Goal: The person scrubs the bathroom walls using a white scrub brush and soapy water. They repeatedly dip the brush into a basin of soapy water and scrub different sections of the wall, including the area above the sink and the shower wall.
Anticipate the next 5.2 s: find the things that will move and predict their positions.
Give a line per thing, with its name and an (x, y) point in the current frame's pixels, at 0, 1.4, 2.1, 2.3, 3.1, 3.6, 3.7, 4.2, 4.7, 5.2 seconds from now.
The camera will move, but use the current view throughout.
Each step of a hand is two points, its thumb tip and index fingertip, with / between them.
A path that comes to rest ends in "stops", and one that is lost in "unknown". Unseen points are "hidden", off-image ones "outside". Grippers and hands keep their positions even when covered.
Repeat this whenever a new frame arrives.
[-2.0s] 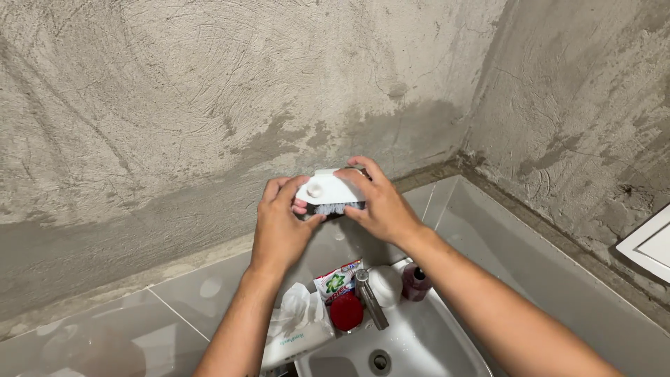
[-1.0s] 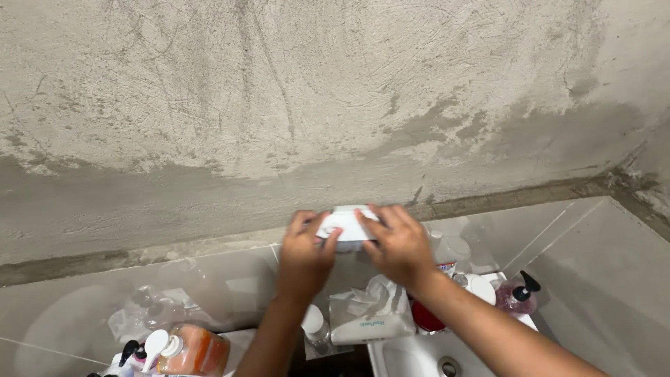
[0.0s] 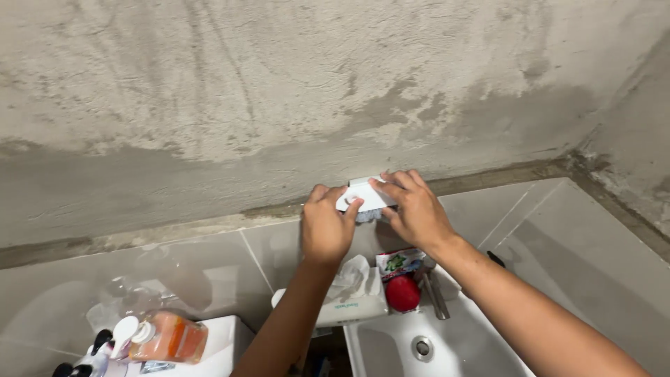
white scrub brush: (365, 197) (442, 182) (435, 186) (419, 204) (417, 201) (431, 195) (432, 193) (431, 192) (265, 215) (161, 236)
white tissue pack: (350, 297) (346, 299) (344, 301) (344, 302) (357, 330) stops
left hand: (361, 202)/(346, 187) (329, 318)/(332, 327) (331, 318)/(317, 327) (333, 323)/(316, 323) (338, 351)/(313, 350) (339, 331)/(325, 325) (370, 302)/(360, 291) (420, 202)/(430, 185) (257, 222)/(250, 204) (160, 238)/(139, 225)
right hand: (386, 213)/(371, 180) (458, 197)/(452, 165) (450, 204)/(454, 171) (438, 221)/(441, 189) (431, 219)/(436, 189) (446, 211)/(447, 183) (451, 209)/(450, 180) (442, 210)/(435, 177) (283, 234)/(268, 201) (199, 244)/(173, 218)

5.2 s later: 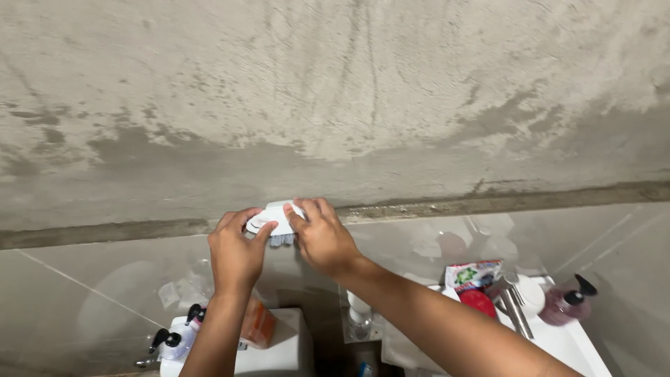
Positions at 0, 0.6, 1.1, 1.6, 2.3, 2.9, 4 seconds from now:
white scrub brush: (275, 221) (447, 210) (424, 212) (260, 218) (422, 206) (391, 211) (434, 204)
left hand: (275, 222)/(259, 209) (449, 211)/(435, 199) (424, 213)/(408, 204) (260, 215)/(251, 212) (419, 205)/(404, 194) (385, 209)/(371, 204) (431, 206)/(417, 192)
right hand: (304, 233)/(286, 206) (469, 228)/(458, 195) (449, 229)/(434, 203) (290, 236)/(277, 209) (450, 226)/(430, 199) (413, 227)/(399, 201) (458, 222)/(441, 198)

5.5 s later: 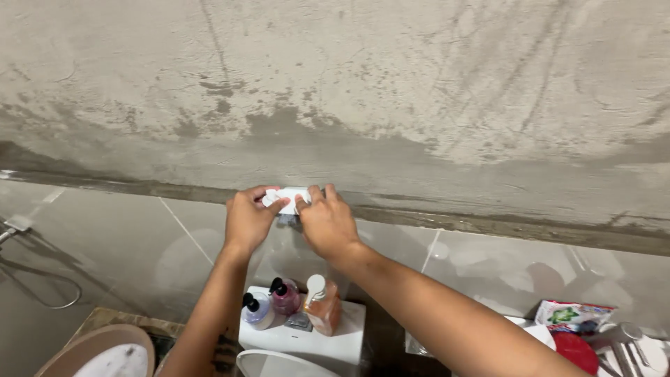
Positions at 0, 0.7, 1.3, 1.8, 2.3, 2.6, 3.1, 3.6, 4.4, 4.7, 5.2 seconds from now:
white scrub brush: (288, 201) (493, 222) (305, 202) (225, 193) (351, 208) (458, 217) (386, 208) (243, 192) (260, 198) (338, 205) (424, 215)
left hand: (287, 200)/(279, 188) (485, 221)/(471, 204) (300, 200)/(291, 191) (228, 189)/(220, 182) (351, 204)/(339, 195) (455, 213)/(441, 207) (381, 203)/(369, 194) (243, 190)/(234, 186) (259, 194)/(250, 189) (337, 201)/(324, 193) (416, 209)/(402, 200)
right hand: (309, 225)/(301, 200) (502, 244)/(494, 220) (322, 222)/(314, 200) (243, 209)/(242, 193) (376, 234)/(364, 206) (485, 249)/(470, 218) (403, 229)/(394, 209) (262, 212)/(257, 193) (281, 213)/(273, 197) (362, 229)/(347, 204) (440, 238)/(428, 211)

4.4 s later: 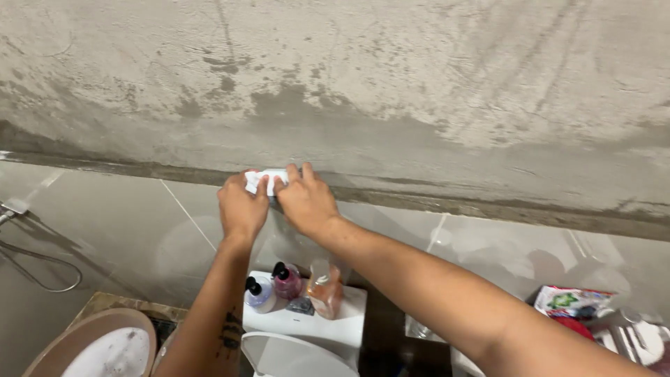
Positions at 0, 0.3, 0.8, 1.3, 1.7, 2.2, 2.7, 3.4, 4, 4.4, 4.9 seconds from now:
white scrub brush: (267, 182) (346, 190) (432, 201) (283, 185) (198, 175) (254, 189) (396, 202) outside outside outside outside
white tissue pack: (468, 365) (468, 365) (468, 365) (468, 365) (468, 365) (468, 365) (468, 365) (468, 365) (468, 365) (468, 365) (496, 352)
left hand: (266, 178)/(256, 173) (344, 186)/(331, 178) (425, 194)/(410, 185) (278, 180)/(267, 172) (202, 169)/(193, 168) (253, 186)/(241, 183) (394, 198)/(377, 191) outside/(662, 376) (658, 350)/(660, 358) outside outside
right hand: (288, 198)/(280, 181) (370, 214)/(355, 189) (448, 223)/(438, 196) (299, 202)/(289, 180) (212, 186)/(212, 176) (269, 198)/(266, 186) (419, 231)/(405, 198) outside outside outside outside

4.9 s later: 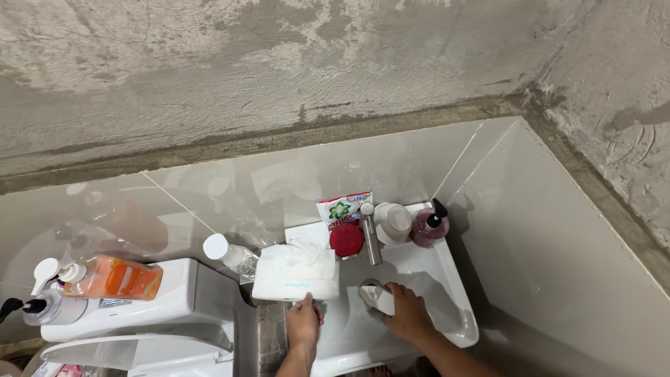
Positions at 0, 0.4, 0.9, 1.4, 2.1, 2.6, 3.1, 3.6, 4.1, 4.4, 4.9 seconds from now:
white scrub brush: (378, 299) (382, 297) (366, 298) (339, 289) (344, 284) (343, 278) (337, 282) (339, 281) (318, 308) outside outside
white tissue pack: (296, 273) (289, 258) (288, 251) (288, 249) (287, 249) (286, 248) (285, 245) (285, 243) stops
left hand: (308, 295)/(318, 308) (299, 278)/(303, 294) (295, 268)/(300, 281) (295, 267)/(281, 269) (287, 266)/(290, 268) (286, 266)/(291, 268) (289, 259)/(294, 261) (294, 257)/(297, 266) (302, 306)/(295, 297) outside outside
right hand: (385, 318)/(389, 285) (385, 316)/(392, 283) (369, 315)/(372, 282) (351, 304)/(338, 254) (359, 298)/(347, 252) (360, 291)/(336, 249) (354, 296)/(336, 252) (355, 295)/(346, 260) (331, 327)/(323, 286) outside/(224, 370) outside

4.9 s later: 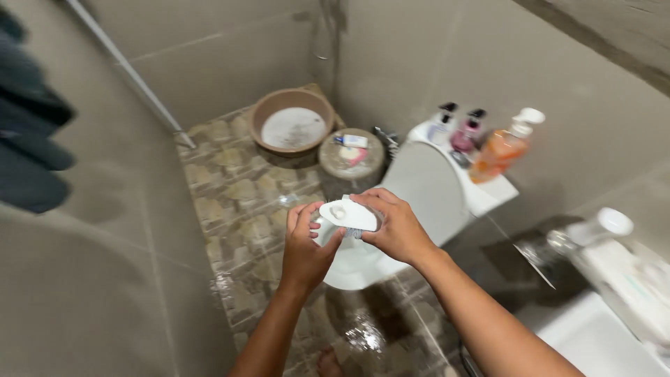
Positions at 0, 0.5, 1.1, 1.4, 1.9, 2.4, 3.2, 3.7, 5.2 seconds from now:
white scrub brush: (349, 216) (241, 136) (219, 47) (217, 30) (233, 34) (263, 70) (285, 135) (289, 135) (276, 94)
left hand: (343, 232)/(322, 204) (234, 149)/(221, 126) (212, 46)/(206, 35) (212, 25)/(209, 16) (230, 31)/(227, 24) (260, 72)/(256, 64) (284, 133)/(284, 132) (287, 135)/(287, 132) (273, 96)/(274, 96)
right hand: (362, 237)/(354, 199) (255, 154)/(246, 122) (223, 61)/(221, 33) (219, 43)/(225, 18) (232, 43)/(243, 29) (261, 75)/(272, 71) (282, 139)/(291, 133) (285, 140)/(294, 137) (276, 96)/(283, 88)

